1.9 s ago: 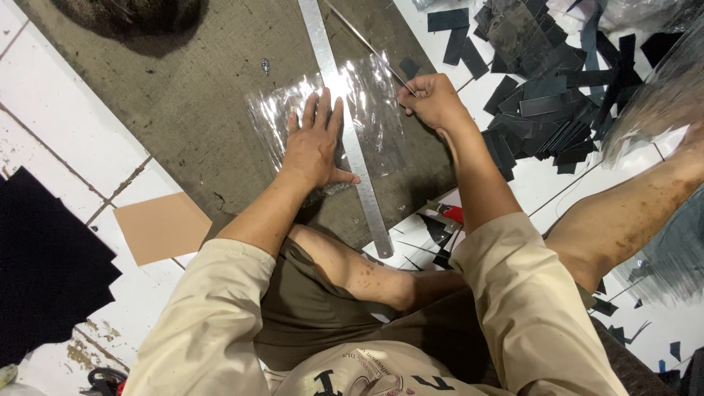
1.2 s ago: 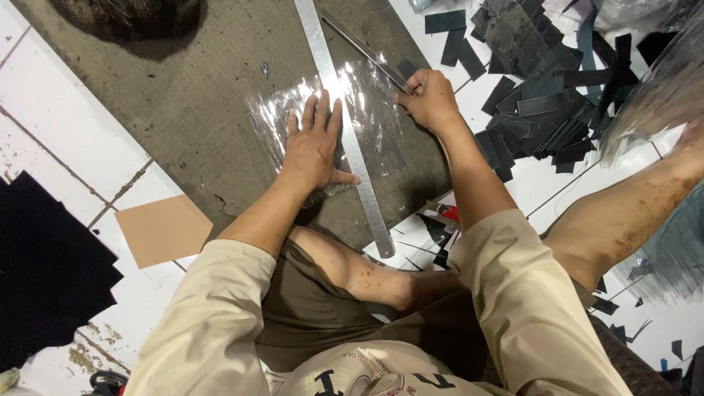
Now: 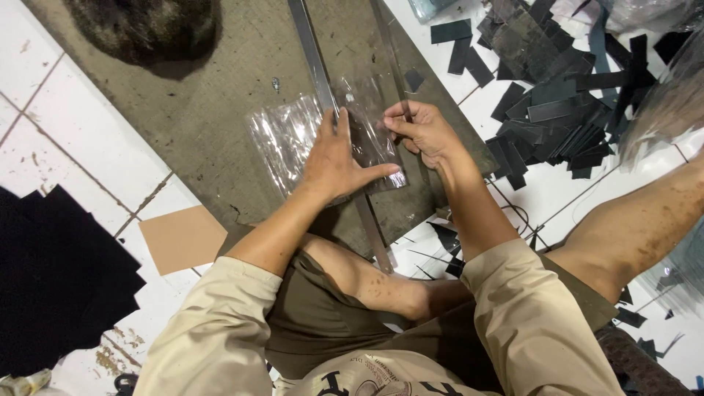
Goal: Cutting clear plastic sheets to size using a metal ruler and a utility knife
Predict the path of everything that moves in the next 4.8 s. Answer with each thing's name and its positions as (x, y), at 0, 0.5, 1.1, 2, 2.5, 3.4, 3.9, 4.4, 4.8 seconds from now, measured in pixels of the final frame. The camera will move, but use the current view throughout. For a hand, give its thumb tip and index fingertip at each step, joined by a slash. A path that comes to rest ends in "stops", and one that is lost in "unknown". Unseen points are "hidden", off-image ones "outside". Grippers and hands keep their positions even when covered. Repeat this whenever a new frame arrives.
long steel ruler: (336, 126) (337, 128) (336, 128) (336, 126) (337, 126) (338, 130) (378, 127) (385, 130) (384, 131)
short steel ruler: (394, 68) (395, 66) (393, 64) (377, 40) (394, 46) (421, 96) stops
left hand: (401, 173)/(343, 111) (404, 170)/(345, 113) (401, 166)/(344, 114) (375, 177)/(352, 119) (372, 177)/(351, 125) (351, 201)/(335, 126) (374, 167)/(367, 91) (377, 164)/(365, 86) (375, 163)/(365, 85)
right hand: (384, 120)/(388, 115) (386, 113)/(388, 113) (387, 104)/(385, 109) (386, 75)/(385, 79) (405, 90)/(413, 85) (401, 229)/(401, 201) (409, 230)/(419, 202) (406, 232)/(418, 205) (411, 238)/(418, 208)

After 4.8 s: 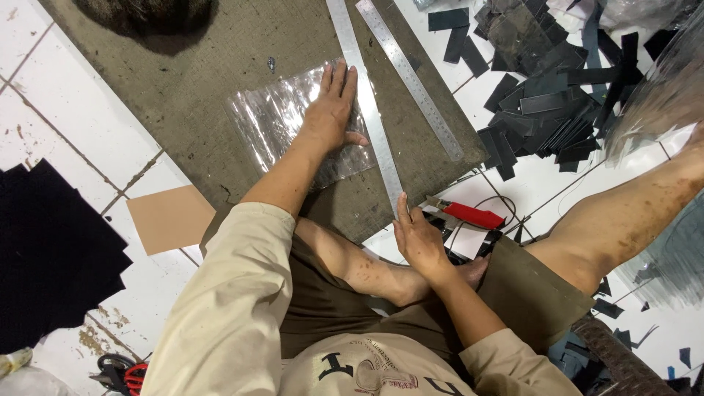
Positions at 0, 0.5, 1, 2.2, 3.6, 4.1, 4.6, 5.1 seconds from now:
red utility knife: (471, 213) (471, 213) (471, 213) (459, 211) (371, 98) (380, 84) (365, 75) (433, 129)
left hand: (362, 147)/(353, 66) (360, 149)/(353, 66) (363, 148)/(353, 67) (375, 153)/(353, 70) (373, 154)/(353, 69) (373, 154)/(351, 68) (373, 154)/(353, 70) (373, 152)/(373, 68)
right hand: (395, 223)/(403, 192) (397, 223)/(404, 191) (396, 225)/(405, 193) (458, 222)/(468, 196) (393, 120)/(391, 88) (406, 112)/(403, 75) (394, 104)/(385, 67) (441, 155)/(444, 122)

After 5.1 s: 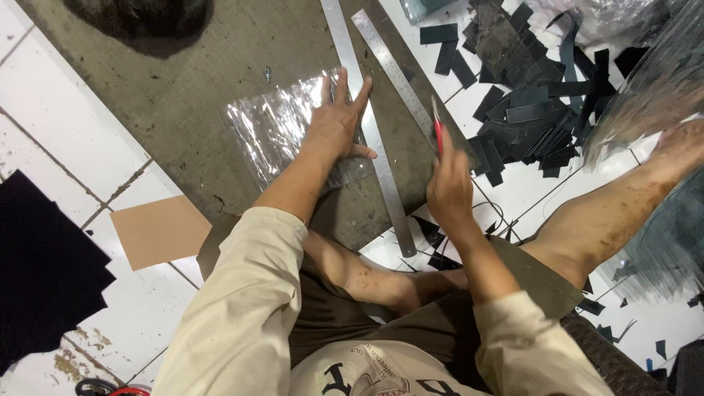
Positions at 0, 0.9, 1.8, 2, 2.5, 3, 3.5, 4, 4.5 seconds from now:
long steel ruler: (366, 118) (361, 119) (335, 133) (332, 136) stops
short steel ruler: (404, 87) (404, 87) (398, 77) (402, 86) (451, 145) (444, 146) stops
red utility knife: (439, 136) (481, 210) stops
clear plastic sheets: (303, 133) (320, 134) (314, 134) stops
left hand: (372, 159)/(371, 77) (336, 170)/(320, 111) (345, 178)/(344, 112) (343, 186)/(342, 115) (339, 187)/(337, 109) (339, 188)/(332, 103) stops
right hand: (439, 161)/(442, 129) (385, 229)/(394, 203) (415, 111)/(426, 96) (434, 113)/(431, 113) (430, 147)/(452, 145) (426, 147)/(446, 147) stops

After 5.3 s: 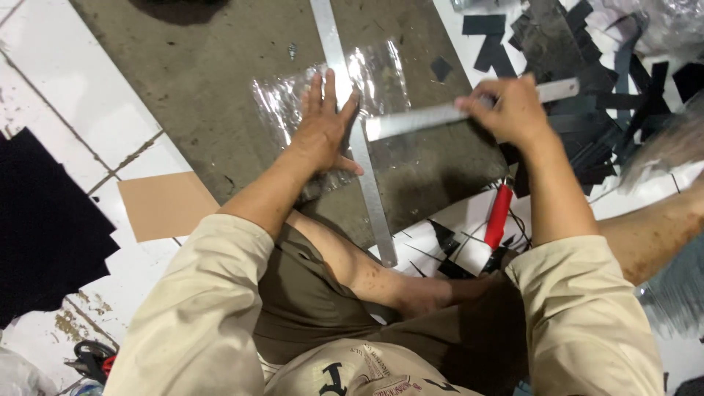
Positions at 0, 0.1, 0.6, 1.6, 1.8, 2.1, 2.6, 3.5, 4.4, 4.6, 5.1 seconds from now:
long steel ruler: (353, 121) (352, 122) (354, 116) (352, 115) (352, 115) (352, 115) (351, 115) (351, 120) (353, 116) (352, 116) (345, 102)
short steel ruler: (471, 109) (472, 68) (458, 47) (457, 45) (457, 44) (456, 44) (455, 43) (474, 143) (473, 139) (446, 124) (451, 98)
red utility knife: (498, 213) (498, 213) hidden hidden hidden hidden hidden hidden hidden hidden (487, 201)
left hand: (358, 176)/(359, 88) (360, 177)/(349, 86) (358, 178)/(347, 85) (360, 178)/(342, 83) (361, 177)/(343, 83) (360, 177)/(343, 83) (360, 178)/(342, 84) (355, 175)/(337, 80) stops
right hand: (457, 104)/(474, 103) (453, 63)/(473, 61) (437, 42)/(462, 44) (437, 41)/(464, 38) (435, 40)/(463, 39) (435, 40)/(463, 39) (435, 39)/(462, 39) (450, 144)/(471, 137) (450, 139)/(472, 132) (471, 125)/(476, 122) (474, 192)/(502, 177)

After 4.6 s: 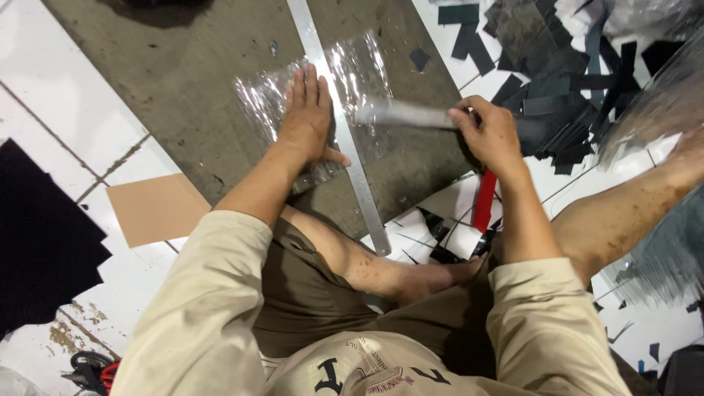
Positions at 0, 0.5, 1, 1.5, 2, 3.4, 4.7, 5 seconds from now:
long steel ruler: (337, 112) (328, 99) (328, 99) (325, 98) (324, 95) (324, 93) (325, 97) (333, 97)
short steel ruler: (429, 117) (430, 86) stops
red utility knife: hidden (480, 179) (492, 182) (356, 93) (336, 72) (335, 61) (333, 66) (344, 104)
left hand: (345, 167)/(323, 74) (347, 164)/(321, 76) (348, 159)/(321, 78) (334, 147)/(317, 75) (324, 130)/(317, 74) (325, 124)/(316, 71) (326, 131)/(317, 74) (346, 156)/(321, 75)
right hand: (453, 114)/(457, 111) (460, 181)/(486, 164) (479, 195)/(491, 184) (356, 115)/(357, 84) (344, 94)/(334, 64) (344, 82)/(332, 54) (344, 88)/(330, 61) (362, 128)/(346, 91)

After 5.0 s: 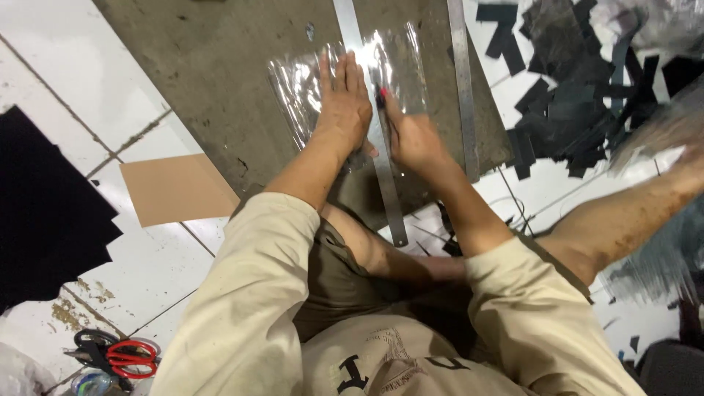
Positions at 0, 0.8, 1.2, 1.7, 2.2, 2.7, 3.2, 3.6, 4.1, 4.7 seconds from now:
red utility knife: (384, 103) (389, 71) (376, 68) (408, 187) (378, 54) (399, 164) (380, 57) (381, 82) (410, 110) (387, 118)
left hand: (375, 155)/(357, 69) (369, 140)/(355, 66) (361, 127)/(356, 66) (372, 156)/(356, 67) (362, 132)/(359, 67) (376, 152)/(358, 67) (370, 154)/(357, 72) (361, 117)/(359, 59) (367, 132)/(358, 63) (365, 143)/(356, 62)
right hand: (400, 129)/(387, 90) (397, 95)/(389, 62) (383, 96)/(376, 61) (427, 223)/(411, 185) (388, 85)/(376, 51) (419, 192)/(402, 145) (391, 79)/(386, 40) (391, 114)/(381, 75) (413, 136)/(410, 97) (392, 144)/(383, 111)

